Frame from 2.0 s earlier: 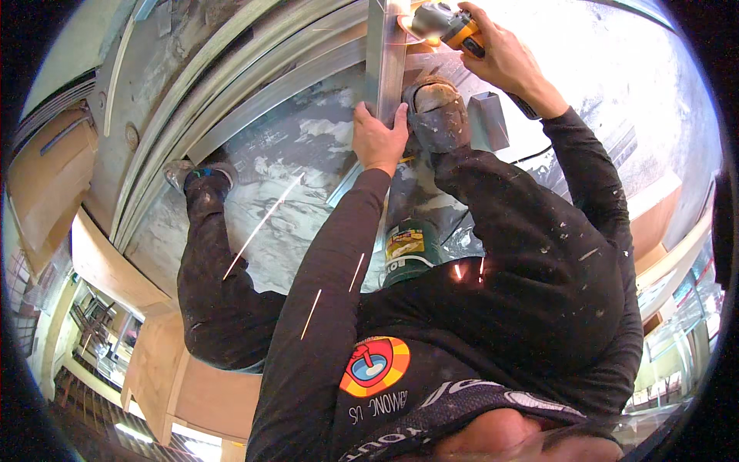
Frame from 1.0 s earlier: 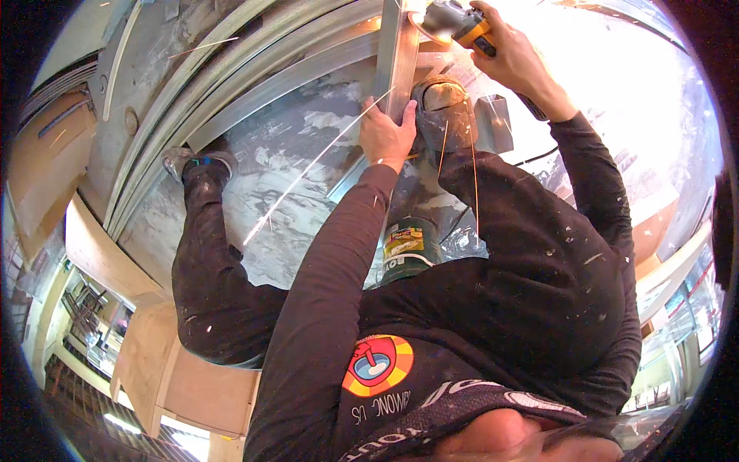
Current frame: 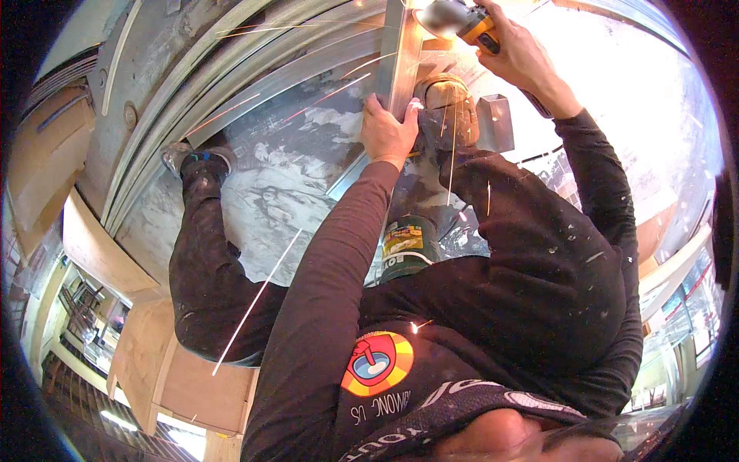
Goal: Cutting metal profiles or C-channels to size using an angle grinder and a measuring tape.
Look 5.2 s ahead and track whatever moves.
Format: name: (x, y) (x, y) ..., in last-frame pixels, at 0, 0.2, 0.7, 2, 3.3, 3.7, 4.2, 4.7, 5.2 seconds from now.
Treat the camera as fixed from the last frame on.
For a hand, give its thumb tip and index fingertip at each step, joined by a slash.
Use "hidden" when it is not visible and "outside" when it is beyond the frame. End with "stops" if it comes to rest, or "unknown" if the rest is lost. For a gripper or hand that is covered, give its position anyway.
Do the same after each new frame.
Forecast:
right hand: (504, 54)/(500, 18) (485, 48)/outside (483, 46)/outside (478, 45)/outside (482, 43)/outside (478, 45)/outside stops

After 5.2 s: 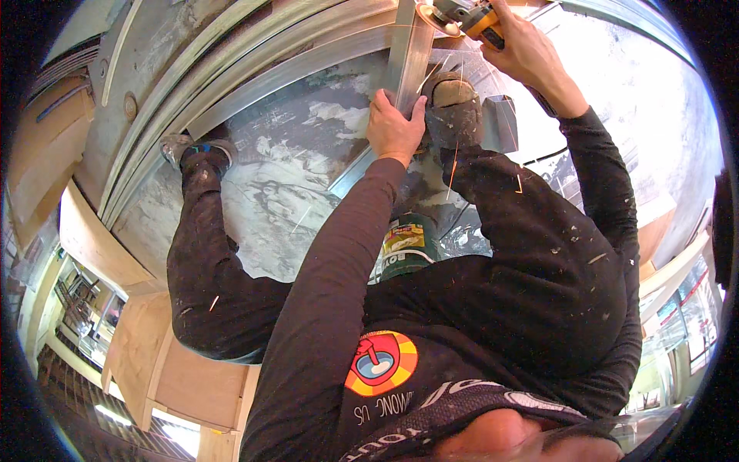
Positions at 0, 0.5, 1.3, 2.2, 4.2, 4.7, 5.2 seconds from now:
yellow and black angle grinder: (494, 35) (494, 35) (505, 41) (487, 41) (495, 38) (548, 67) (552, 75)
short rectangular steel profile: (404, 85) (403, 86) (404, 87) (403, 86) (400, 89) (394, 89) (397, 65)
left hand: (425, 100)/(380, 91) (425, 101)/(381, 91) (425, 99)/(378, 89) (424, 100)/(378, 90) (423, 101)/(376, 91) (414, 105)/(387, 92) (410, 86)/(384, 71)
right hand: (494, 44)/outside (495, 43)/outside (507, 53)/(511, 7) (492, 50)/(490, 3) (491, 48)/(498, 2) (539, 73)/(556, 34) (547, 81)/(562, 44)

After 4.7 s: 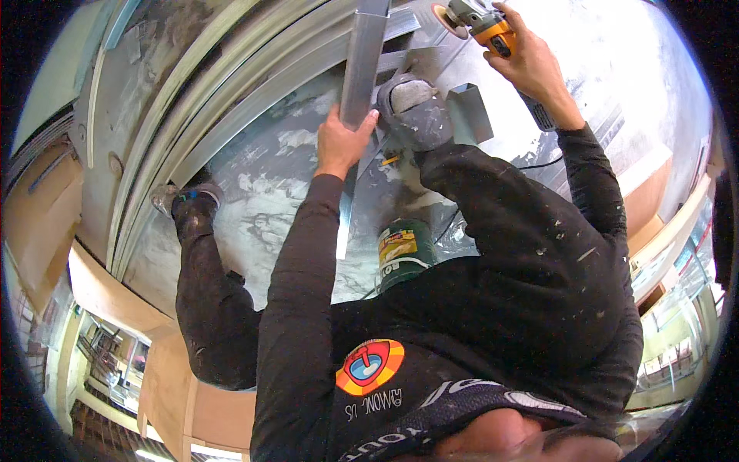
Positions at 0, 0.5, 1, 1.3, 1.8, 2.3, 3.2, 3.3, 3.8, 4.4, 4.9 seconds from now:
yellow and black angle grinder: (503, 44) (510, 51) (489, 46) (491, 41) (494, 41) (496, 36) (497, 31) (498, 33) (489, 47) (496, 44) (499, 66)
short rectangular steel profile: (356, 102) (353, 77) (354, 78) (354, 78) (354, 78) (356, 79) (355, 78) (356, 79) (354, 80) (354, 80) (360, 73)
left hand: (378, 114)/(350, 106) (369, 96)/(343, 85) (365, 92)/(341, 85) (367, 92)/(343, 83) (365, 93)/(341, 82) (366, 93)/(341, 83) (368, 93)/(341, 83) (368, 93)/(341, 83) (366, 95)/(342, 86) (367, 95)/(342, 84) (380, 81)/(339, 71)
right hand: (495, 53)/(504, 6) (507, 59)/(514, 15) (488, 54)/(489, 10) (491, 48)/(493, 8) (491, 46)/(497, 7) (495, 43)/(498, 6) (498, 34)/outside (499, 37)/(499, 0) (481, 54)/(480, 11) (486, 49)/(489, 9) (481, 60)/(502, 25)

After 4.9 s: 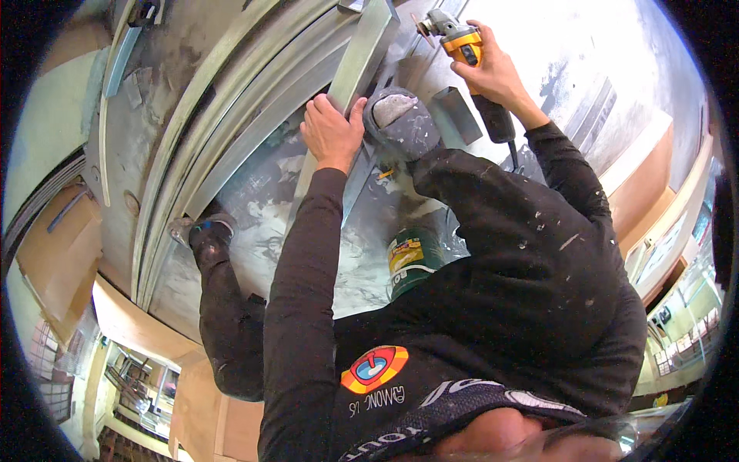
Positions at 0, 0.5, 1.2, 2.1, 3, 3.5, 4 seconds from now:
yellow and black angle grinder: (473, 64) (459, 68) (454, 64) (460, 69) (468, 55) (462, 40) (471, 74)
short rectangular steel profile: (343, 95) (348, 83) (348, 82) (349, 82) (357, 82) (358, 81) (353, 84)
left hand: (363, 100)/(324, 97) (368, 93)/(329, 90) (367, 92)/(330, 91) (366, 94)/(330, 90) (371, 96)/(337, 82) stops
right hand: (454, 62)/(468, 23) (439, 60)/(459, 26) (432, 57)/(454, 20) (439, 63)/(459, 30) (437, 38)/(450, 12) (435, 18)/outside (449, 62)/(471, 30)

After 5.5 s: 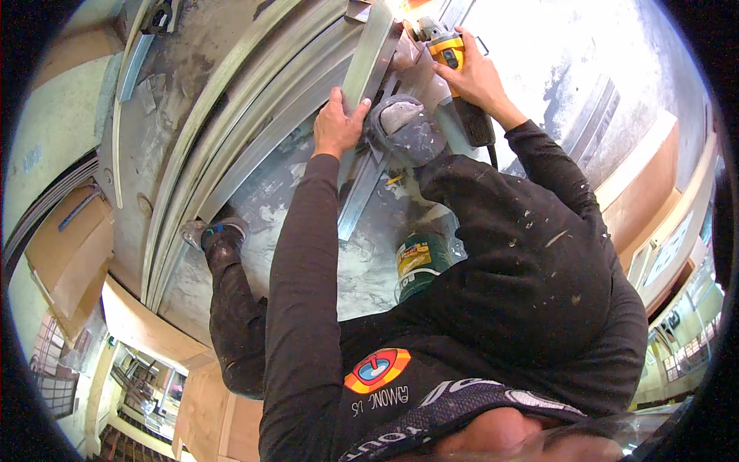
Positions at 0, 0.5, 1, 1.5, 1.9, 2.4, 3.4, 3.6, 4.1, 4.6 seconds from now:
yellow and black angle grinder: (457, 72) (461, 69) (458, 64) (446, 33) (464, 77) (451, 69) (473, 86) (477, 86) (468, 64) (460, 45)
right hand: (436, 64)/(458, 29) (441, 60)/(463, 25) (440, 58)/(456, 20) (433, 29)/outside (444, 74)/(458, 29) (431, 63)/(452, 20) (453, 77)/(473, 43) (457, 70)/(472, 48) (439, 50)/(453, 30) (434, 25)/(445, 1)

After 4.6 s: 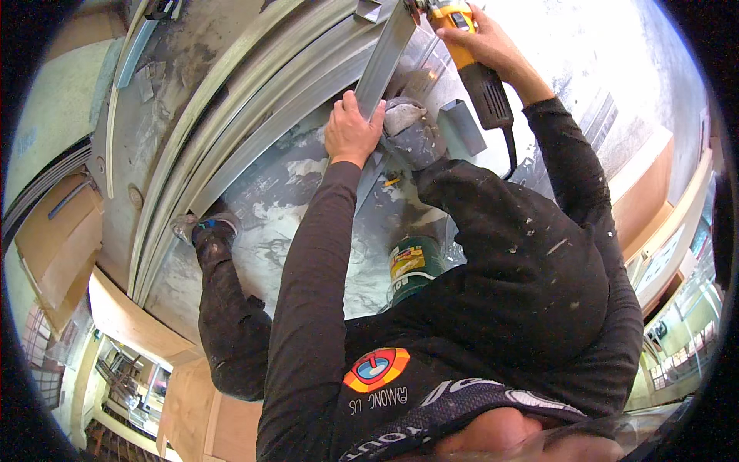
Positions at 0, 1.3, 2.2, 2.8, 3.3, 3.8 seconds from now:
yellow and black angle grinder: (468, 52) (490, 105) (483, 39) (461, 26) (480, 36) (481, 45)
short rectangular steel profile: (369, 90) (342, 115) stops
left hand: (383, 105)/(350, 94) (353, 138)/(333, 121) (353, 140)/(329, 114) stops
right hand: (444, 31)/(456, 8) (473, 94)/(493, 59) (480, 46)/(468, 3) (461, 30)/outside (480, 44)/(463, 0) (482, 51)/(466, 6)

